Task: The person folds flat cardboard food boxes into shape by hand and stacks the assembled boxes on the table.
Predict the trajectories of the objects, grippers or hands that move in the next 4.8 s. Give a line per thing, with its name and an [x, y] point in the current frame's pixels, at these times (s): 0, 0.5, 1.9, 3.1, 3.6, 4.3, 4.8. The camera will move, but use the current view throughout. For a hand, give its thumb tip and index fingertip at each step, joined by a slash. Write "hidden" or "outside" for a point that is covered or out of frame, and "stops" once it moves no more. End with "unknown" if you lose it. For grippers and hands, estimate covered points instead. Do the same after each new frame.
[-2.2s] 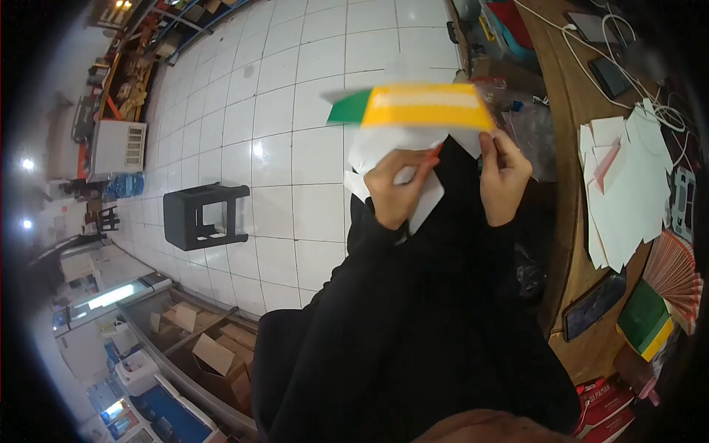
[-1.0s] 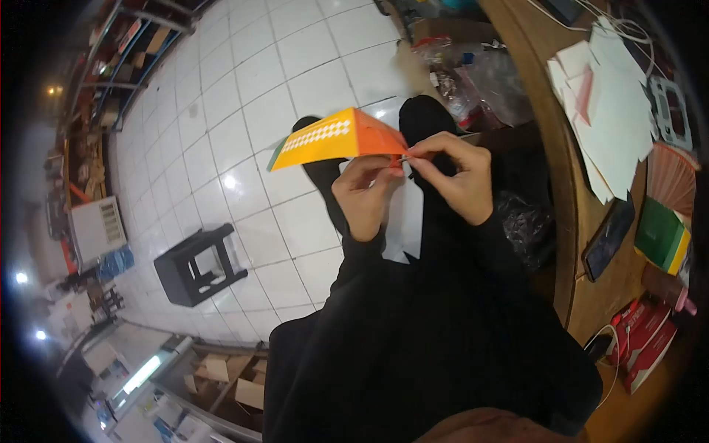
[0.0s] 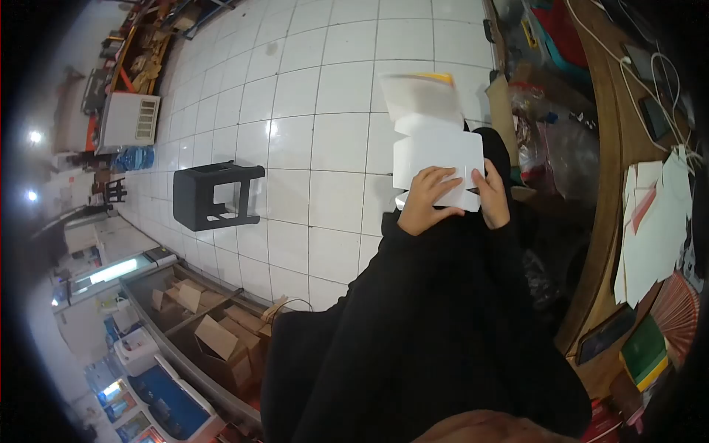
orange, yellow and green cardboard food box: [432, 146] [408, 159] [407, 161] [465, 167] [482, 170] stops
left hand: [459, 196]/[459, 178] [457, 195]/[451, 193] [446, 197]/[446, 192] [451, 188]/[449, 182] [470, 201]/[464, 193] [470, 197]/[466, 191] [476, 204]/[471, 199]
right hand: [473, 170]/[468, 160] [468, 183]/[469, 178] [460, 195]/[465, 194] [480, 200]/[484, 180] [492, 209]/[498, 206] [486, 216]/[496, 205] [499, 208]/[502, 198]

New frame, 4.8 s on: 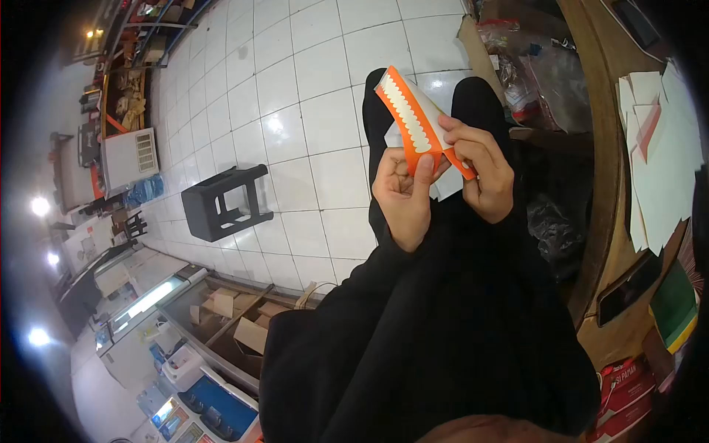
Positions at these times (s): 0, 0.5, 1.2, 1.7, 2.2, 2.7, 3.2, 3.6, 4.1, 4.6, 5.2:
orange, yellow and green cardboard food box: [421, 122] [419, 116] [414, 117] [425, 112] [430, 142] [418, 142] [400, 103] [380, 136] [389, 149] [385, 139] [391, 127]
left hand: [425, 157]/[420, 152] [421, 163]/[419, 158] [414, 167]/[411, 160] [404, 158]/[404, 142] [448, 165]/[438, 155] [442, 170]/[428, 165] [380, 145]/[380, 149] [404, 140]/[393, 120] [420, 153]/[407, 130] [428, 144]/[418, 130] [404, 142]/[398, 119]
right hand: [458, 155]/[455, 144] [451, 161]/[461, 153] [457, 164]/[464, 159] [464, 172]/[465, 166] [463, 165]/[468, 154] [458, 167]/[462, 158] [430, 171]/[433, 132] [448, 152]/[433, 133] [466, 141]/[467, 126] [455, 145]/[457, 135] [429, 151]/[411, 126]

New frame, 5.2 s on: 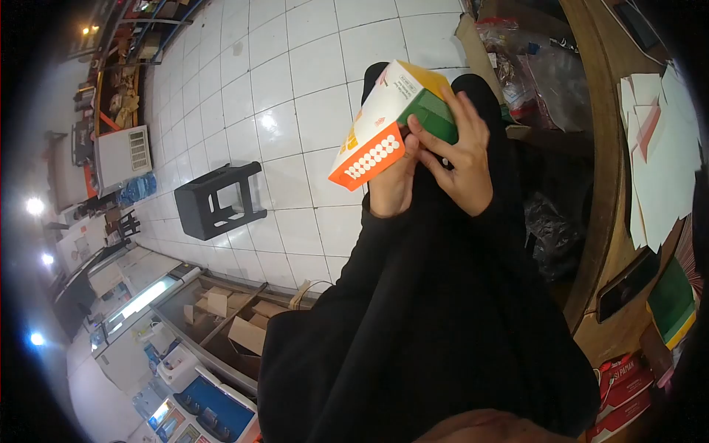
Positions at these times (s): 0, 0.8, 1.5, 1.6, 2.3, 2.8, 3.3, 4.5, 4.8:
orange, yellow and green cardboard food box: [393, 122] [378, 172] [366, 175] [351, 153] [411, 172] [426, 164] [451, 129] hidden hidden
left hand: [407, 137]/[400, 114] [410, 169]/[407, 162] [407, 161]/[402, 150] [404, 155]/[401, 145] [382, 161]/[345, 136] [371, 117]/[371, 132] [432, 171]/[418, 151] [582, 210]/[598, 181] [562, 177]/[570, 156]
right hand: [431, 146]/[415, 121] [428, 146]/[425, 135] [414, 157]/[414, 146] [411, 162]/[403, 147] [458, 118]/[435, 75] [447, 133]/[450, 139] [491, 145]/[468, 149] unknown

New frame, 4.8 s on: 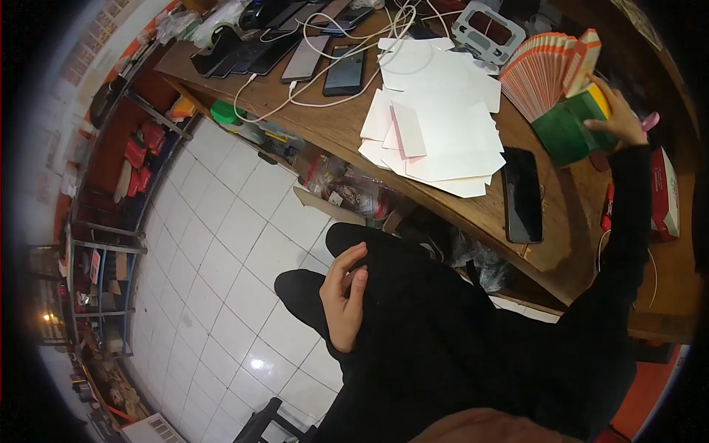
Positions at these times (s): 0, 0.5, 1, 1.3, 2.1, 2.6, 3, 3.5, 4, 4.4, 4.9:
orange, yellow and green cardboard food box: [438, 115] [438, 115] [438, 115] [438, 115] [438, 115] [442, 112] [419, 138] [570, 78] [363, 182] [322, 302] [283, 286]
left hand: [361, 269]/[362, 249] [389, 245]/[389, 229] [507, 168]/[512, 148] [600, 89]/[603, 79] [398, 102]/[406, 93] [283, 293]/[289, 284] [393, 321]/[367, 305] [458, 209]/[466, 207] [366, 276]/[335, 283] [314, 311]/[305, 314] [290, 314]/[288, 321]
right hand: [593, 126]/[590, 75] [565, 89]/[581, 61] [581, 87]/[621, 67] [582, 88]/[624, 70] [560, 82]/[570, 55] [462, 146]/[446, 137] [495, 203]/[478, 189] [614, 199]/[615, 191] [431, 274]/[430, 249] [308, 286]/[313, 277] [310, 305]/[299, 292]

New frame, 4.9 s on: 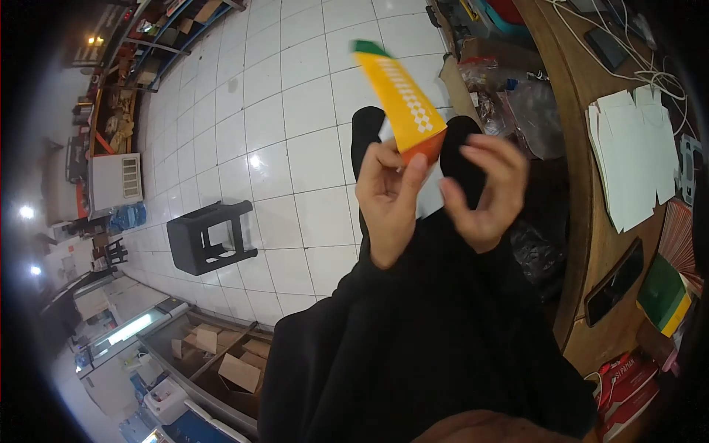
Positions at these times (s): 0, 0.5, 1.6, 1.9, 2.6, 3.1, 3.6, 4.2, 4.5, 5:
orange, yellow and green cardboard food box: [412, 122] [438, 160] [480, 89] [469, 69] [404, 85] [415, 136] [447, 139] [451, 154] [425, 189] [415, 160]
left hand: [425, 161]/[412, 165] [444, 180]/[431, 174] [463, 142]/[454, 140] [469, 129]/[458, 114] [435, 146]/[423, 122] [456, 186]/[434, 152] [459, 187]/[448, 170] [463, 176]/[458, 174] [430, 176]/[416, 159] [453, 169]/[446, 155]
right hand: [451, 173]/[469, 151] [480, 164]/[485, 159] [495, 140]/[506, 132] [493, 124]/[496, 114] [447, 143]/[442, 127] [456, 190]/[453, 166] [477, 184]/[507, 144] [526, 152]/[522, 148] [492, 172]/[491, 158] [477, 173]/[481, 165]

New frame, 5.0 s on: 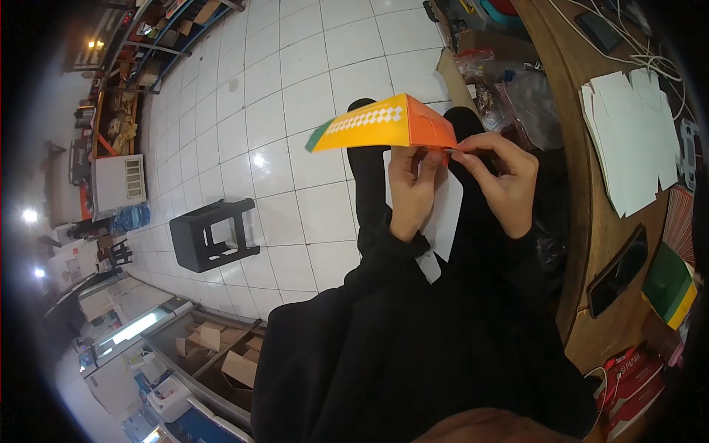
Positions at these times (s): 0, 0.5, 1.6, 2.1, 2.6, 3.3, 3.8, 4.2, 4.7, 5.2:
orange, yellow and green cardboard food box: [399, 138] [406, 153] [365, 141] [341, 170] [345, 176] [341, 181] [356, 156] [390, 132] [403, 139] [405, 136]
left hand: [442, 150]/[434, 137] [429, 160]/[413, 144] [394, 190]/[396, 187] [394, 186]/[393, 184] [400, 193]/[399, 190] [397, 193]/[395, 185] [410, 199]/[405, 179] [381, 148]/[385, 139] [392, 157]/[395, 144] [393, 163]/[397, 151]
right hand: [465, 153]/[469, 145] [436, 179]/[428, 154] [407, 166]/[402, 165] [405, 178]/[408, 173] [409, 188]/[413, 185] [406, 189]/[409, 186] [406, 175]/[407, 167] [407, 173]/[407, 139] [443, 167]/[442, 157] [444, 168]/[443, 161]

